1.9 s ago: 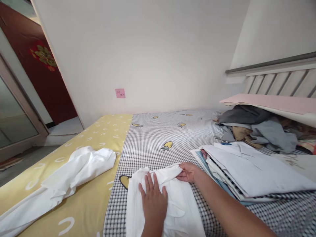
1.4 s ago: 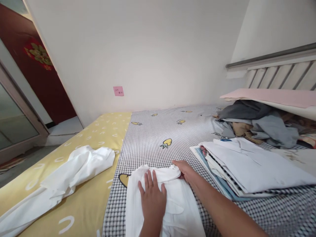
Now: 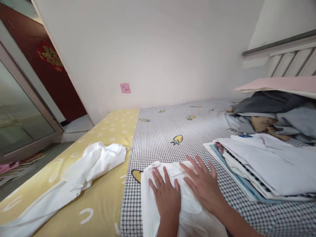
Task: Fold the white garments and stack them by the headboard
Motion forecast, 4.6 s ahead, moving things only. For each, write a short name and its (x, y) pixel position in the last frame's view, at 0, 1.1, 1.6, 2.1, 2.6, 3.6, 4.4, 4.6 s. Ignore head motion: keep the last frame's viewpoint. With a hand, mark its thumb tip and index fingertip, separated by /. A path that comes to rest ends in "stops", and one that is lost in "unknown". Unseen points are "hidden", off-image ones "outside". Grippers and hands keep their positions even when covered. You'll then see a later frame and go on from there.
left hand: (175, 180)/(164, 168) (117, 179)/(121, 172) (145, 173)/(148, 163) (147, 174)/(144, 167) (144, 189)/(140, 179) (125, 188)/(125, 180) stops
right hand: (186, 175)/(180, 164) (185, 185)/(181, 172) (186, 185)/(182, 172) (186, 183)/(183, 169) (186, 182)/(183, 169) unknown

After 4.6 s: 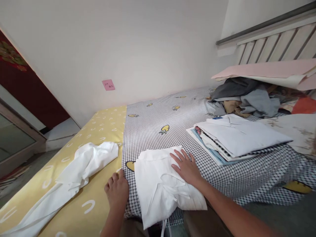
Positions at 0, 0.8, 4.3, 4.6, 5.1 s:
right hand: (174, 164)/(171, 154) (175, 194)/(160, 187) (244, 147)/(234, 140) (178, 167)/(173, 162) (173, 161)/(171, 158)

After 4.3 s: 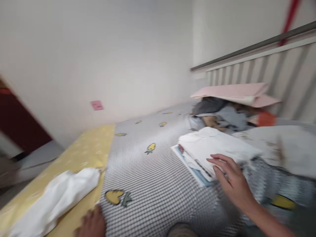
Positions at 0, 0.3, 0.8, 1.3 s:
white short-sleeved shirt: (57, 196) (57, 196) (57, 196) outside
right hand: (213, 169)/(205, 161) (161, 193)/(157, 187) (158, 186)/(157, 182) (159, 184)/(158, 182)

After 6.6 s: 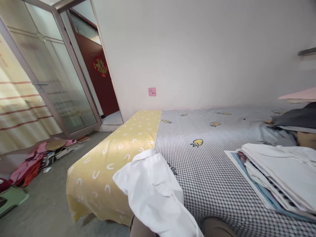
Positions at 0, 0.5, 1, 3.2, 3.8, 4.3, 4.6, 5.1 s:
white short-sleeved shirt: hidden hidden (180, 183) (174, 169) (176, 168) (178, 167) (177, 170) (182, 175)

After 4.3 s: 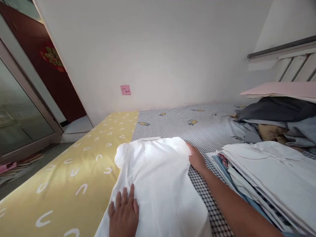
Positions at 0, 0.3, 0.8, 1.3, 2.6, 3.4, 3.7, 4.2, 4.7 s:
white short-sleeved shirt: (158, 188) (157, 194) (162, 206) (153, 198) hidden (156, 180) (154, 189) (156, 206) (161, 204)
right hand: (190, 155)/(188, 143) (185, 157)/(181, 147) outside (167, 180)/(165, 171) (168, 181)/(166, 172) (168, 178)/(166, 170) (170, 178)/(167, 170) stops

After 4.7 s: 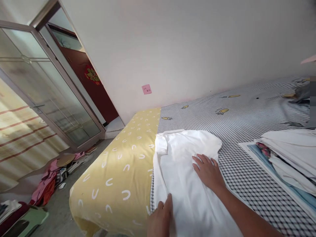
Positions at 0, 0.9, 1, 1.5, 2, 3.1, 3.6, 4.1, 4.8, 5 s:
white short-sleeved shirt: (189, 184) (184, 170) (184, 169) (187, 171) (192, 182) (192, 182) (197, 182) (198, 180) (189, 179) (191, 182)
left hand: (163, 214)/(170, 197) (167, 157)/(172, 158) (164, 156)/(170, 154) (179, 160)/(178, 152) (159, 168)/(163, 159) (169, 175)/(167, 165) stops
right hand: (196, 163)/(194, 157) (196, 162)/(192, 156) (196, 162)/(192, 156) (195, 162)/(192, 156) (196, 163)/(193, 157) (248, 215)/(242, 198) (247, 192)/(238, 193) (214, 146)/(214, 148) (183, 154)/(181, 146) (213, 170)/(212, 168)

